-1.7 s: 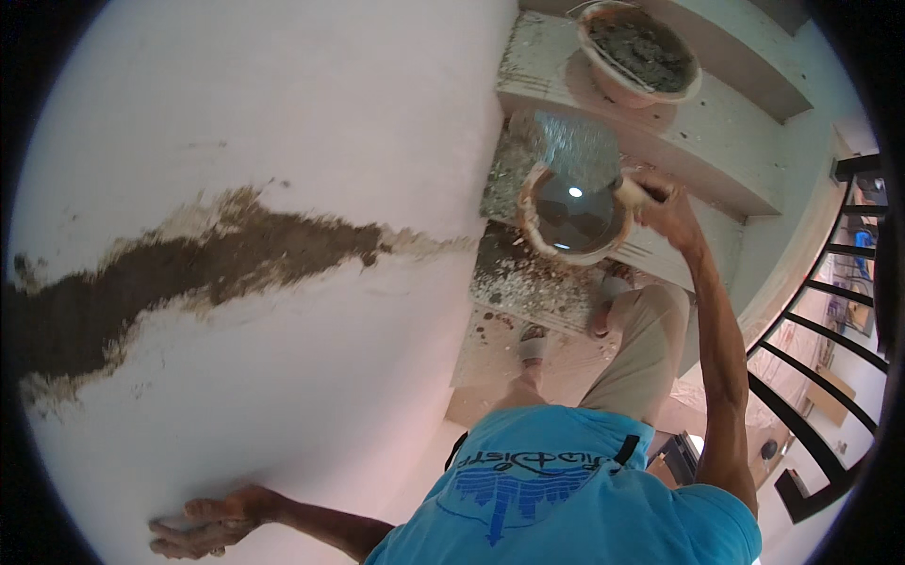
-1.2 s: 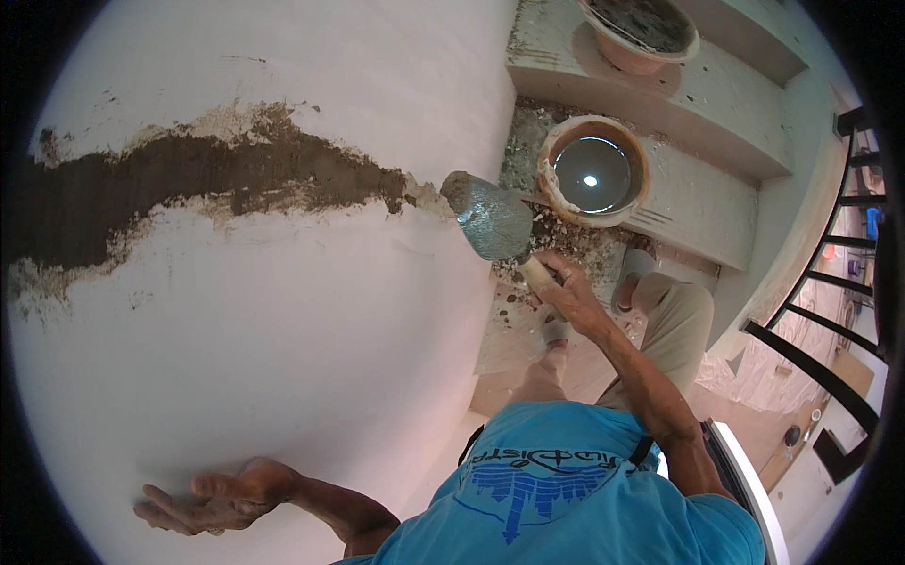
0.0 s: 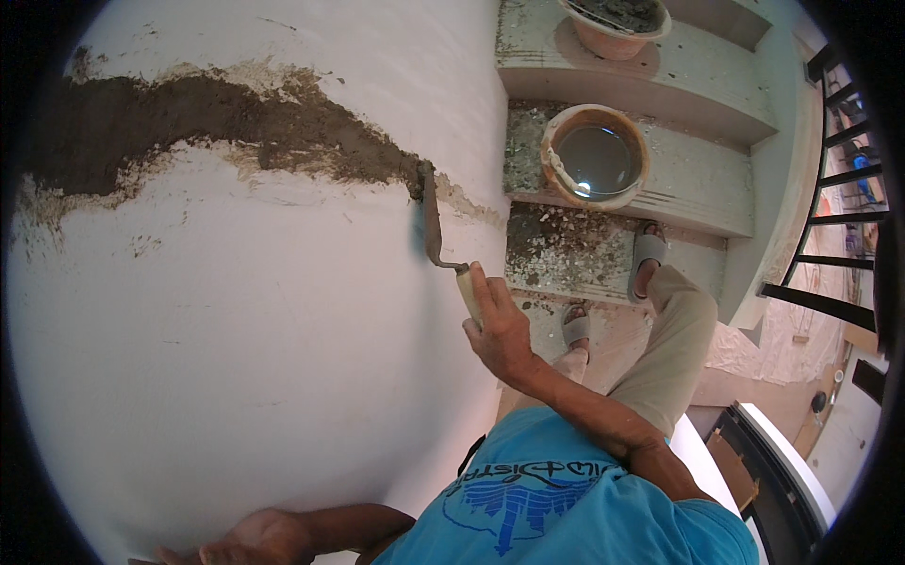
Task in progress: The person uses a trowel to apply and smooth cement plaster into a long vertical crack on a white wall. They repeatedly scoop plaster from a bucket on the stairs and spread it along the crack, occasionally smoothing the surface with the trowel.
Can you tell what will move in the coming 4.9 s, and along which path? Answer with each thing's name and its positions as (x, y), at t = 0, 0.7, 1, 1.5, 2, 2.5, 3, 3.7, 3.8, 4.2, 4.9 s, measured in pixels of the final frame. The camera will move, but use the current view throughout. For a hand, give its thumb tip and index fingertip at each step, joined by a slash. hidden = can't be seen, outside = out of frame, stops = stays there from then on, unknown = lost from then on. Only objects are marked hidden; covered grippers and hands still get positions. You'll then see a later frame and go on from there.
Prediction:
metal trowel with wooden handle: (433, 234) (426, 252) (446, 242) (417, 234) (423, 262) (438, 220) (443, 242) (445, 251) (444, 247) (447, 252) (440, 224)
right hand: (470, 324)/(477, 262) (475, 355)/(478, 290) (497, 338)/(501, 273) (456, 340)/(463, 272) (490, 359)/(485, 296) (489, 315)/(490, 254) (490, 331)/(486, 276) (498, 341)/(498, 282) (497, 338)/(496, 278) (498, 332)/(493, 279) (493, 319)/(491, 260)

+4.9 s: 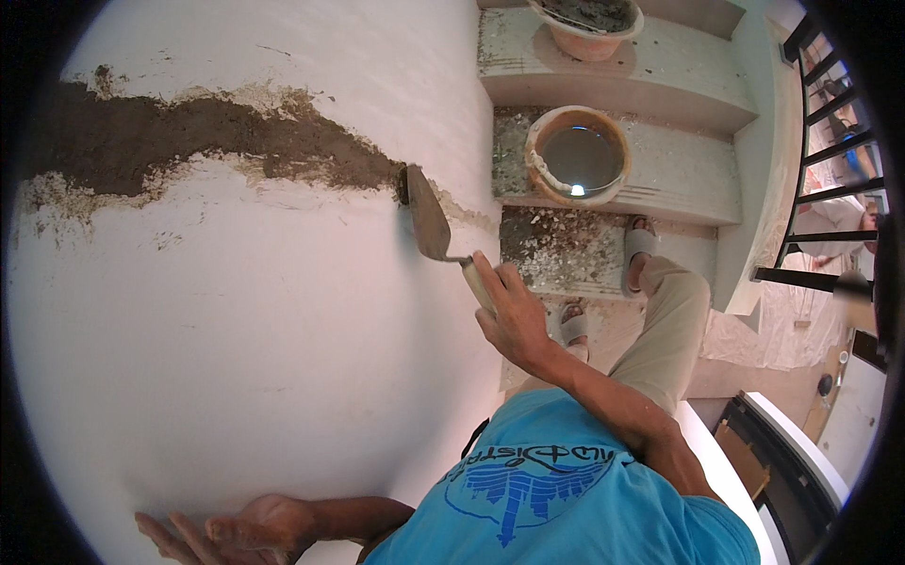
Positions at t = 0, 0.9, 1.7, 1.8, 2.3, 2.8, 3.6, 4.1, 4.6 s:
metal trowel with wooden handle: (431, 226) (443, 255) (436, 239) (438, 237) (442, 240) (444, 246) (446, 248) (434, 249) (421, 246)
left hand: (207, 521)/(187, 506) (207, 522)/(189, 501) (215, 534)/(181, 515) (229, 541)/(188, 521) (254, 554)/(215, 537) (260, 548)/(221, 526) (253, 546)/(215, 514) (261, 549)/(221, 526) (255, 546)/(213, 525)
right hand: (486, 315)/(481, 257) (489, 330)/(484, 278) (470, 316)/(474, 267) (467, 314)/(472, 266) (471, 310)/(475, 265) (476, 309)/(478, 268) (481, 313)/(482, 273) (466, 325)/(469, 278) (454, 333)/(459, 282)

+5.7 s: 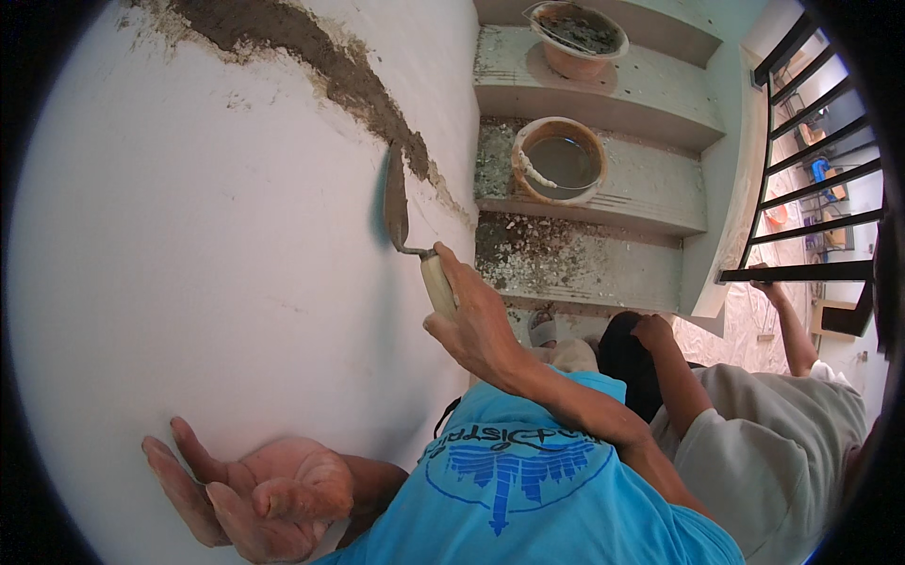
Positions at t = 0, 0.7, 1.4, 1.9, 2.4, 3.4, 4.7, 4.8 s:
metal trowel with wooden handle: (397, 212) (420, 214) (430, 191) (432, 185) (431, 190) (416, 196) (501, 242) (548, 205)
left hand: (281, 519)/(202, 467) (261, 512)/(195, 473) (266, 509)/(191, 481) (279, 512)/(197, 473) (285, 516)/(198, 470) (268, 497)/(187, 462) (195, 501)/(134, 476) (170, 484)/(96, 480)
right hand: (435, 319)/(448, 243) (454, 307)/(463, 242) (477, 273)/(473, 213) (476, 269)/(477, 209) (474, 277)/(479, 219) (454, 282)/(461, 251) (560, 299)/(555, 267) (595, 254)/(592, 230)

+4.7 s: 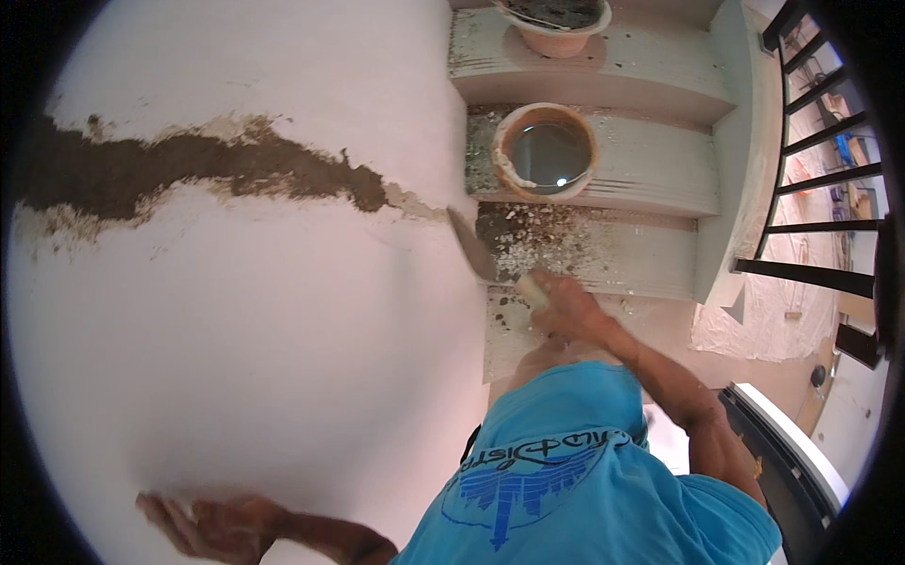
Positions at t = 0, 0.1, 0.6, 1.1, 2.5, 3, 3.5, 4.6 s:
metal trowel with wooden handle: (477, 251) (530, 208) (559, 147) (516, 183) (398, 224) (400, 230) (398, 233) (382, 199)
left hand: (188, 494)/(155, 481) (174, 485)/(133, 485) (153, 467)/(118, 472) (156, 465)/(119, 471) (172, 509)/(131, 508) (175, 511)/(135, 514) (444, 437)/(435, 422) (477, 441)/(472, 433)
right hand: (538, 309)/(534, 275) (581, 259)/(578, 232) (590, 163)/(589, 161) (566, 213)/(555, 180) (460, 266)/(449, 223) (448, 288)/(449, 258) (437, 297)/(445, 270) (423, 278)/(435, 251)

